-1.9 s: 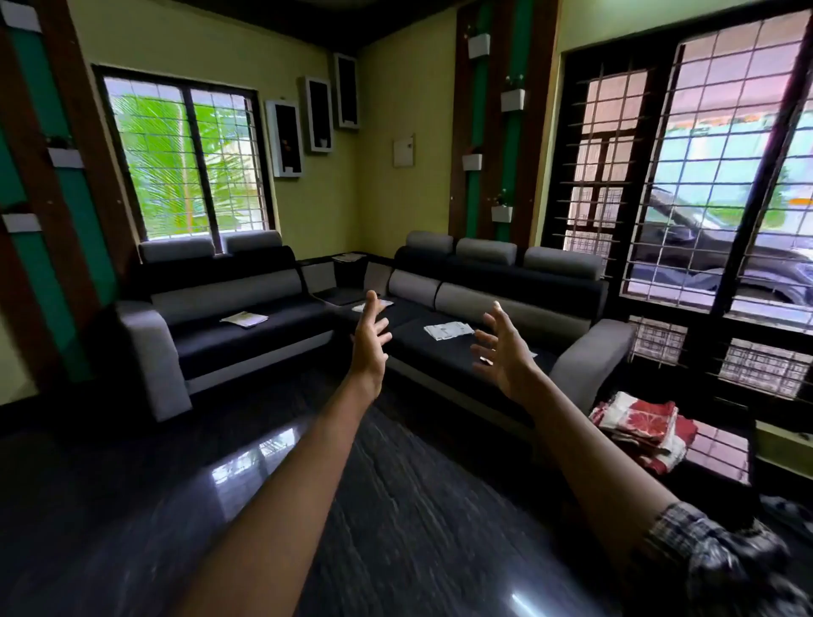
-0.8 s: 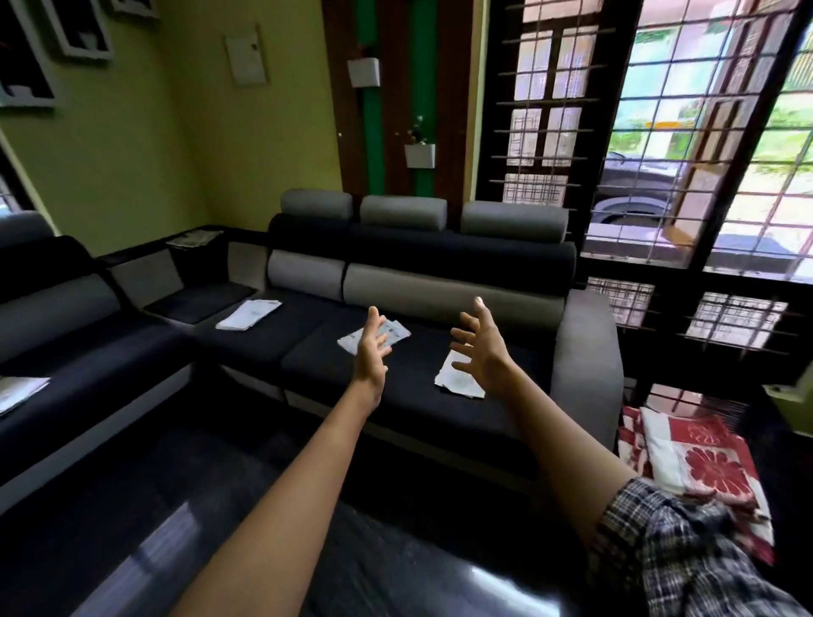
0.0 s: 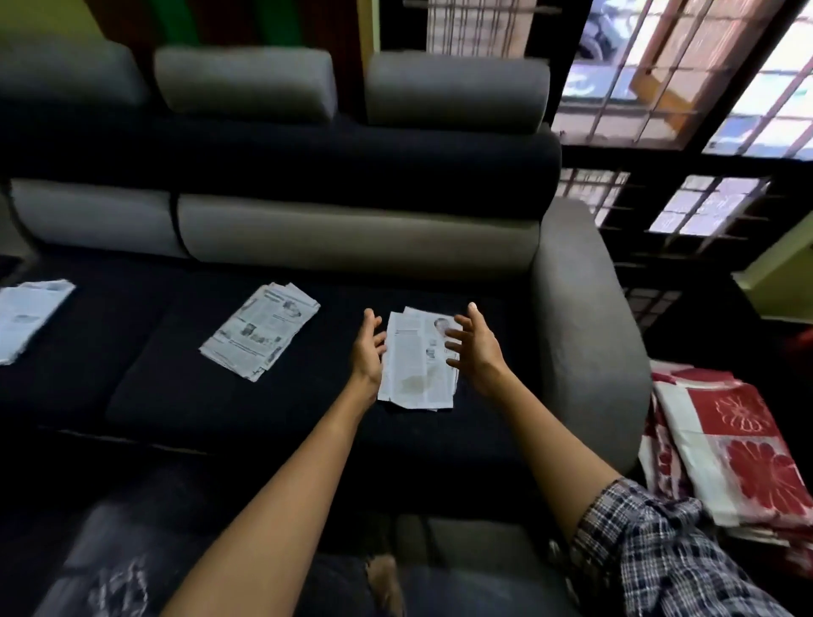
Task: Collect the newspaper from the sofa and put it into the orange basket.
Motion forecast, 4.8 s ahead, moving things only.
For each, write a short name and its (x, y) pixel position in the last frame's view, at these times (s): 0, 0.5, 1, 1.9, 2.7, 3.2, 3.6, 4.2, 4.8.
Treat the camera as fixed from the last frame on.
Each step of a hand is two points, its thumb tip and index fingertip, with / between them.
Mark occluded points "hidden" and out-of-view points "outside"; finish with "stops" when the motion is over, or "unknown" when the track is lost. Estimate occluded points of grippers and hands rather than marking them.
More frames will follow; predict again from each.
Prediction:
folded newspaper with portrait photos: (419, 359) (423, 356) (427, 375) (388, 371) (277, 349) (281, 358) (265, 353) (276, 346) (276, 346)
folded black-and-white newspaper: (260, 331) (260, 331) (260, 331) (260, 331) (260, 331) (240, 313) (218, 314) hidden hidden
left hand: (370, 311)/(383, 317) (394, 337)/(386, 340) (400, 352)/(390, 341) (361, 341)/(360, 347) (241, 320)/(238, 317) (238, 330)/(231, 341) (212, 334)/(211, 337) (4, 294)/(23, 305) outside
right hand: (466, 305)/(447, 318) (447, 337)/(450, 343) (447, 360)/(460, 352) (407, 346)/(412, 345) (279, 331)/(296, 330) (277, 338)/(287, 342) (251, 342)/(275, 335) (48, 284)/(64, 297) outside

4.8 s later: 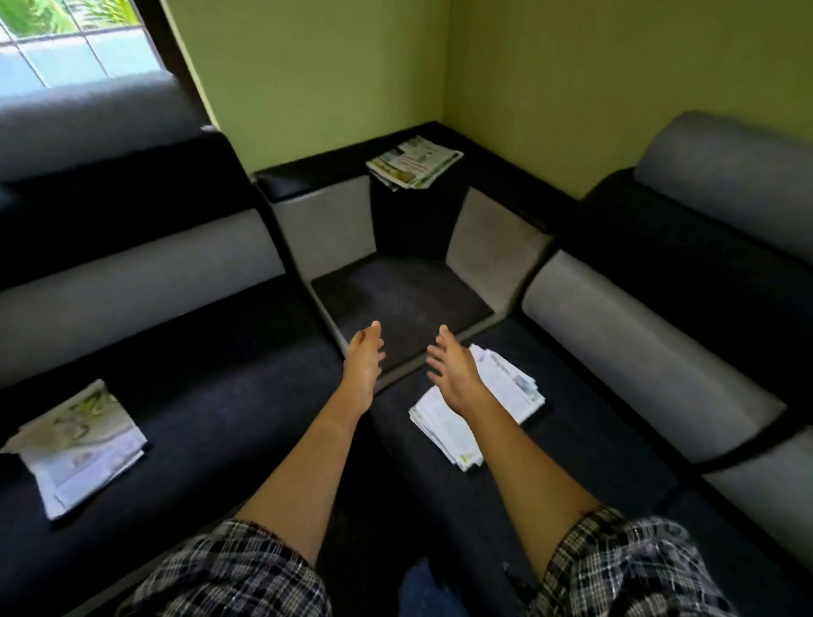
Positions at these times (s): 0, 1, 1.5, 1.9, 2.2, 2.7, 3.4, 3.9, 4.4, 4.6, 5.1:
folded white newspaper: (483, 405) (483, 405) (483, 405) (483, 405) (483, 405) (483, 405) (483, 405) (483, 405) (483, 405) (504, 368) (502, 371)
colourful newspaper with red headline: (414, 163) (414, 163) (410, 163) (408, 169) (404, 176) (415, 225) (475, 368) (473, 406) (472, 416) (469, 417) (461, 420)
left hand: (377, 319)/(381, 323) (360, 164)/(365, 176) (384, 180)/(387, 187) (391, 182)/(389, 184) (388, 192)/(387, 193) (401, 240)/(397, 242) (450, 381)/(447, 381) (435, 413)/(431, 411) (446, 392)/(435, 377) (447, 396)/(433, 382) (445, 393)/(444, 394)
right hand: (435, 323)/(429, 334) (389, 172)/(386, 186) (395, 179)/(392, 192) (396, 190)/(399, 194) (398, 198)/(409, 195) (412, 250)/(424, 249) (459, 396)/(473, 398) (471, 435)/(486, 435) (488, 425)/(512, 439) (481, 424)/(502, 436) (485, 423)/(489, 430)

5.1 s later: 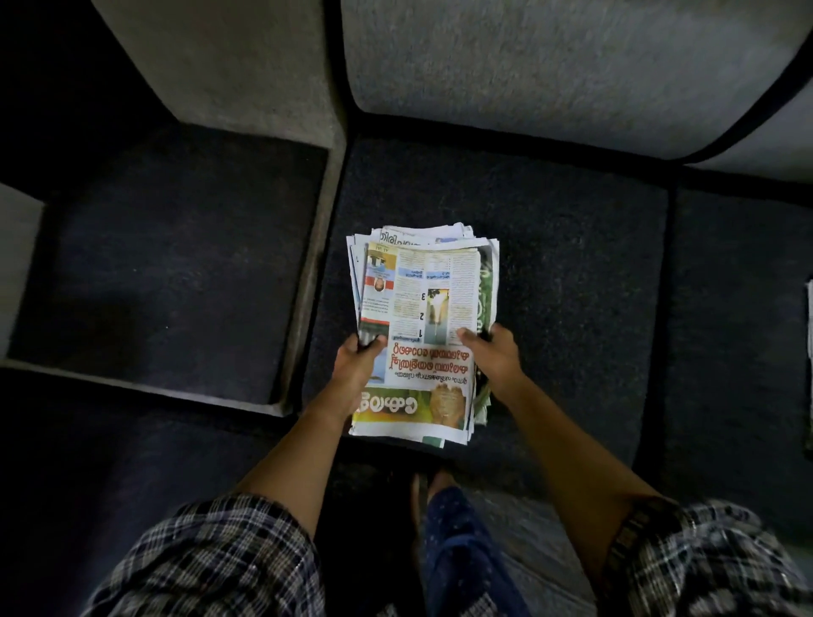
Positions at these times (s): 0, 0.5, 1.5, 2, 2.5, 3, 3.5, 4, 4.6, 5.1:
folded white newspaper: (419, 237) (481, 238) outside outside outside hidden hidden hidden hidden hidden
colourful newspaper with red headline: (420, 338) (458, 352) outside outside stops
left hand: (381, 339)/(379, 336) (419, 354)/(416, 347) outside outside outside outside outside outside outside outside
right hand: (461, 333)/(468, 331) (525, 365)/(529, 356) outside outside outside outside outside outside outside outside

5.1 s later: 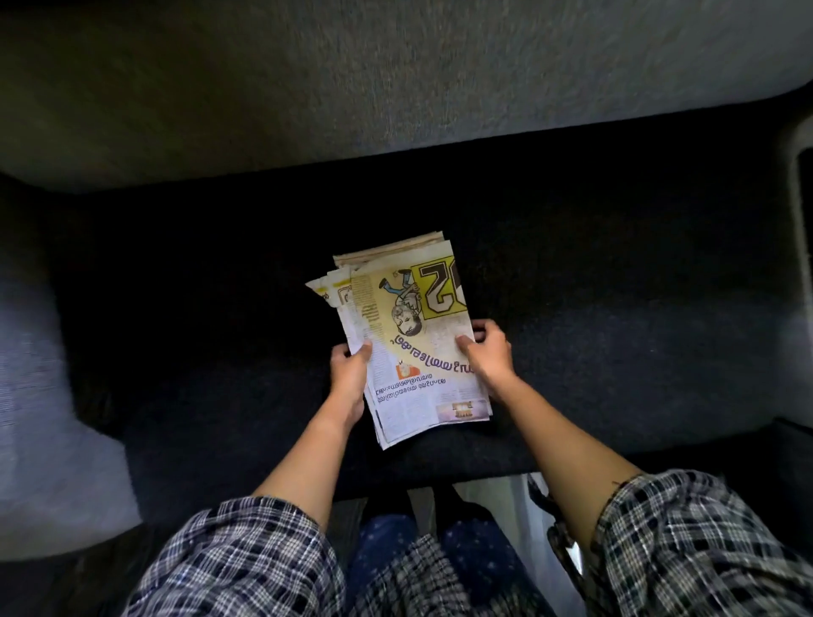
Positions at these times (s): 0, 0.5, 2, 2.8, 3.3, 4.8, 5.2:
newspaper with yellow cartoon page: (410, 340) (465, 341) outside outside outside outside outside
left hand: (369, 349)/(360, 348) (413, 332)/(405, 323) outside outside outside outside outside
right hand: (459, 338)/(467, 327) (527, 344)/(528, 343) outside outside outside outside outside

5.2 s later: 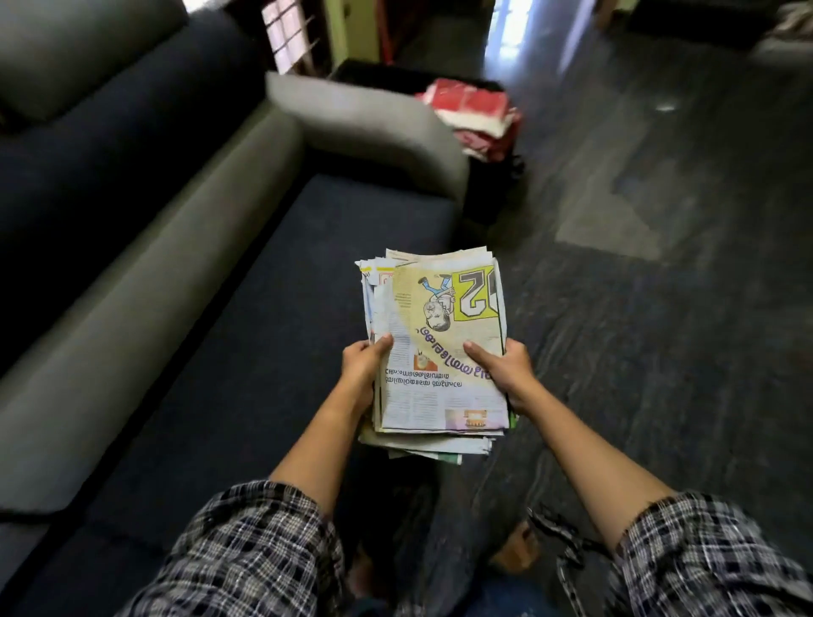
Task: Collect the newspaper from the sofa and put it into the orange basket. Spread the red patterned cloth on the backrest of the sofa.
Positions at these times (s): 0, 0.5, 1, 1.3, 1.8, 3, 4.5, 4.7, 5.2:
newspaper with yellow cartoon page: (438, 347) outside outside outside outside outside outside stops
left hand: (405, 338)/(405, 346) (798, 302)/(767, 312) outside outside outside outside outside outside outside
right hand: (475, 348)/(483, 343) outside outside outside outside outside outside outside outside

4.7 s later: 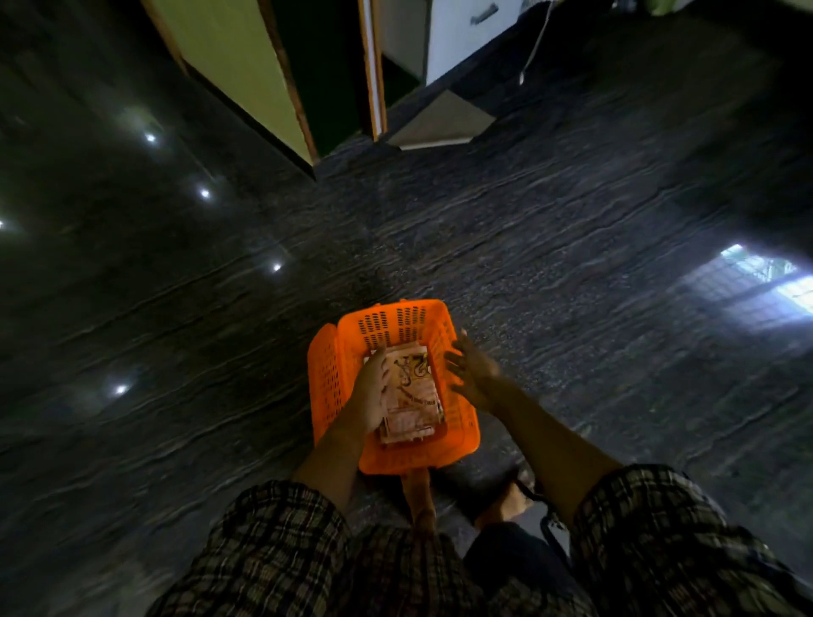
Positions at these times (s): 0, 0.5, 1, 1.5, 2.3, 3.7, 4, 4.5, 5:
left hand: (388, 348)/(390, 350) (676, 263)/(664, 273) unknown
right hand: (458, 335)/(444, 344) (809, 320)/(748, 320) unknown

